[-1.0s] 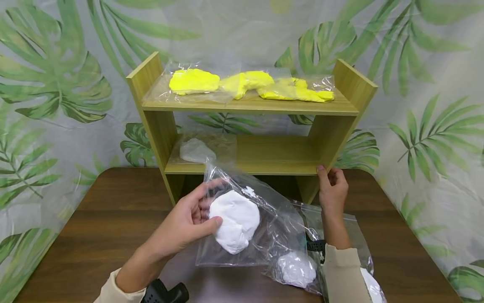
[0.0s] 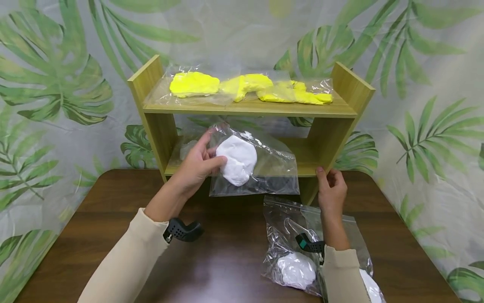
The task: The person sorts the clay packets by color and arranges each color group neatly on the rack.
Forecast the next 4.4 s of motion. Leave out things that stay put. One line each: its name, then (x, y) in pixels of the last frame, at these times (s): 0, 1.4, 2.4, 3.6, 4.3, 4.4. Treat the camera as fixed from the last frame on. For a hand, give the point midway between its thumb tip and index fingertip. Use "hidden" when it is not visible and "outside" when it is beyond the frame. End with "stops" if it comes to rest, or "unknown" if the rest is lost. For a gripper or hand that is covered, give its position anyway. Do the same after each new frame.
white clay in clear zip bag: (237, 160) (235, 147) (237, 150) (231, 149) stops
left hand: (228, 143) (230, 133) (229, 139) (225, 142) (223, 162) (223, 164)

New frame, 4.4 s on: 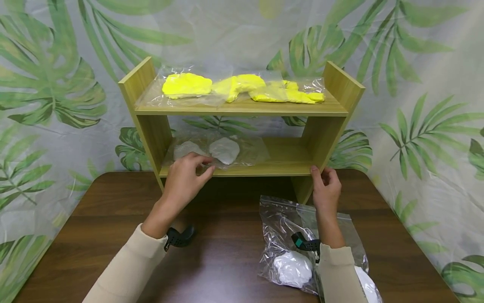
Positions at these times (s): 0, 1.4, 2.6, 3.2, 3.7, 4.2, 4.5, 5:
white clay in clear zip bag: (291, 264) (291, 264) (291, 264) (294, 265) (291, 269) (282, 268) (274, 261) (265, 253)
left hand: (217, 165) (236, 210) (264, 241) (267, 246) (271, 255) (267, 251) (261, 240) (255, 232)

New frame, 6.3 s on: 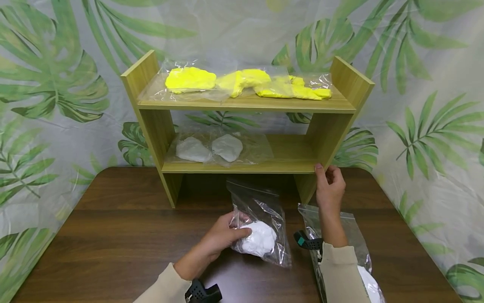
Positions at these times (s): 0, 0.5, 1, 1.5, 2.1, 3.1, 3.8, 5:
white clay in clear zip bag: (258, 235) (257, 229) (260, 230) (261, 236) (263, 241) (274, 193) (269, 151) (264, 150)
left hand: (254, 227) (251, 220) (252, 218) (252, 221) (253, 226) (261, 180) (260, 139) (254, 137)

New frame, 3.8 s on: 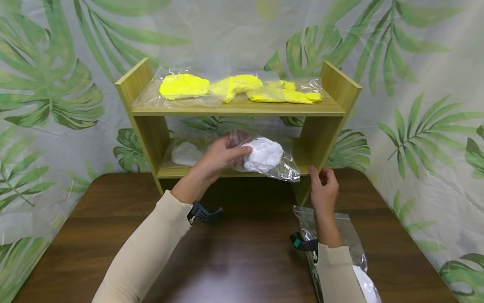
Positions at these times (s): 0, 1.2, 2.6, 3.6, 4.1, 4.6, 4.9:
left hand: (254, 143) (249, 140) (253, 145) (249, 146) (239, 147) (211, 152) (194, 153)

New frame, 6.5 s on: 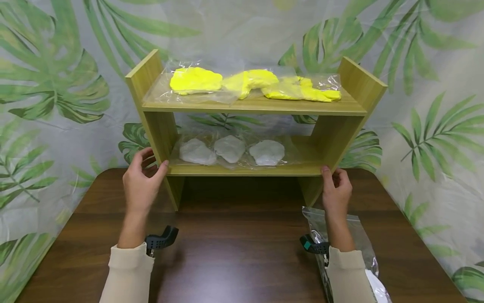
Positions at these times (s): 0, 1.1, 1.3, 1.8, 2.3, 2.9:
right hand: (327, 167) (327, 168) (329, 169) (335, 184) (353, 213) (368, 248)

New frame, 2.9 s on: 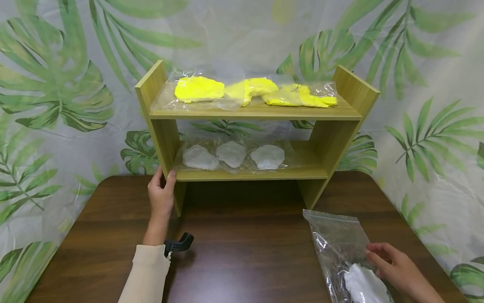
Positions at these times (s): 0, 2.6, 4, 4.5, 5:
white clay in clear zip bag: (360, 275) hidden hidden hidden (339, 267)

